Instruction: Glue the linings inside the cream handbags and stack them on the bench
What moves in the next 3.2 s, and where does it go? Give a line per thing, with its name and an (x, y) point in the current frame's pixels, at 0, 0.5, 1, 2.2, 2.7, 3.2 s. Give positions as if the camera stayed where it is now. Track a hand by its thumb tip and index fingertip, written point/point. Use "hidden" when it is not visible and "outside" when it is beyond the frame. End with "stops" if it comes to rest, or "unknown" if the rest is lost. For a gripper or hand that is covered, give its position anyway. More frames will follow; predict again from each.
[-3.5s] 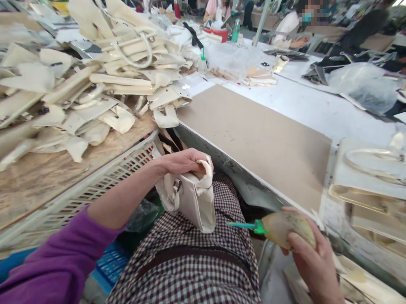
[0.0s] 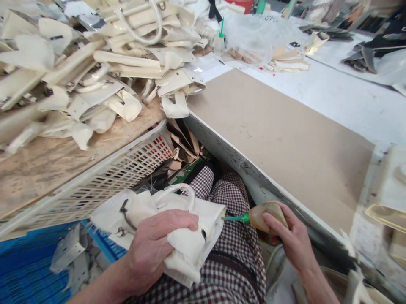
glue bottle with green nozzle: (265, 217) (268, 219) (271, 228) (270, 240) (268, 252) (271, 245)
left hand: (181, 236)/(195, 232) (182, 237)/(198, 235) (182, 237)/(197, 235) (187, 245)/(198, 239) (186, 240)/(197, 236) (187, 241)/(199, 235)
right hand: (266, 213)/(267, 206) (266, 218)/(272, 208) (273, 223)/(272, 214) (268, 237)/(271, 226) (268, 247)/(266, 234) (271, 241)/(274, 232)

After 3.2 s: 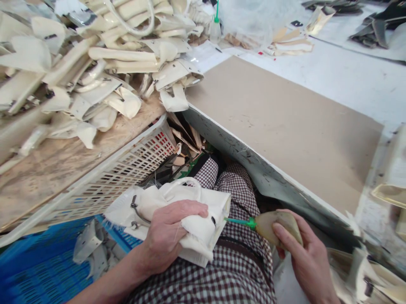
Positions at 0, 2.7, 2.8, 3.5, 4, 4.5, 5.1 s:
glue bottle with green nozzle: (275, 227) outside (370, 288) (333, 214) (273, 170) (299, 168) (318, 171)
cream handbag: (176, 216) (225, 246) (222, 244) (231, 218) (192, 198) (211, 208) (208, 210)
right hand: (275, 223)/(278, 216) outside/(349, 270) outside/(339, 251) (371, 213)/(310, 204) (303, 164)/(270, 175) (324, 172)/(295, 168) (352, 172)/(319, 168)

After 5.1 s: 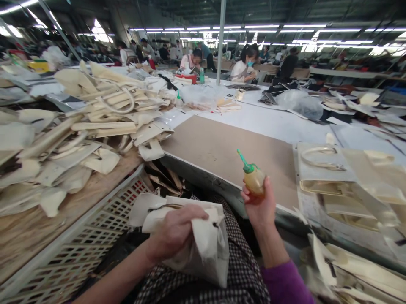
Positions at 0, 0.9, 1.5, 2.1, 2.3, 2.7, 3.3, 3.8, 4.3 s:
glue bottle with green nozzle: (254, 182) (258, 214) (251, 209) (253, 212) (252, 212) (253, 211) (252, 226) (259, 240) (261, 245)
left hand: (196, 221)/(207, 221) (202, 198)/(201, 200) (202, 197)/(200, 199) (202, 196)/(201, 198) (202, 194)/(202, 199) (202, 192)/(202, 198) (202, 192)/(202, 199) (203, 198)/(204, 204) (203, 199)/(204, 204)
right hand: (266, 177)/(256, 180) (256, 211)/(259, 205) (248, 208)/(252, 199) (249, 213)/(253, 203) (250, 212)/(255, 201) (250, 211)/(255, 202) (250, 223)/(250, 213) (256, 238)/(256, 227) (258, 242)/(257, 232)

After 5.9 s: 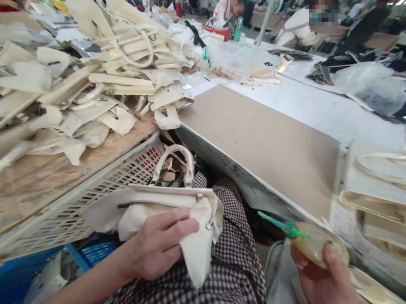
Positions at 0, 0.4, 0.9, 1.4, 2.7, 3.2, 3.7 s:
glue bottle with green nozzle: (315, 243) (263, 230) (247, 223) (243, 235) (240, 243) (242, 234) (244, 229)
cream handbag: (170, 215) (157, 228) (152, 229) (152, 228) (157, 224) stops
left hand: (183, 237)/(199, 234) (173, 242)/(180, 247) (164, 249)/(170, 247) (163, 248)/(168, 248) (161, 236)/(164, 237) (161, 238)/(165, 238) (163, 244)/(167, 240)
right hand: (325, 244)/(316, 234) (263, 231)/(266, 221) (245, 220)/(250, 211) (242, 229)/(242, 223) (239, 237)/(238, 228) (241, 229)/(242, 223) (242, 226)/(248, 217)

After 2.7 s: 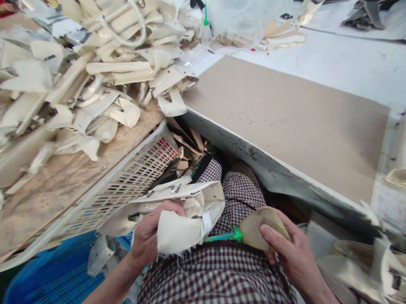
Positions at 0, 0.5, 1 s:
glue bottle with green nozzle: (262, 230) (264, 221) (265, 215)
right hand: (262, 224)/(259, 214) (263, 216)/(262, 208) (264, 212)/(268, 202)

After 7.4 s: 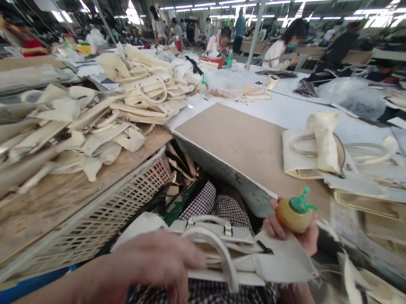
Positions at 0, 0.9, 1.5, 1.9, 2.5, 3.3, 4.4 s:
glue bottle with green nozzle: (294, 215) (291, 216) (286, 216) (284, 216) (292, 216) (255, 194) (289, 233)
cream handbag: (216, 252) (214, 257) (215, 255) (217, 251) (222, 253) (200, 248) (192, 215)
left hand: (175, 276)/(198, 250) (189, 289)/(216, 268) (207, 247)/(218, 239) (216, 240)/(224, 230) unknown
right hand: (317, 217)/(283, 200) (313, 216)/(279, 206) (310, 217)/(277, 208) (304, 216)/(277, 210) (312, 217)/(282, 208) (267, 190)/(252, 197) (294, 229)/(289, 219)

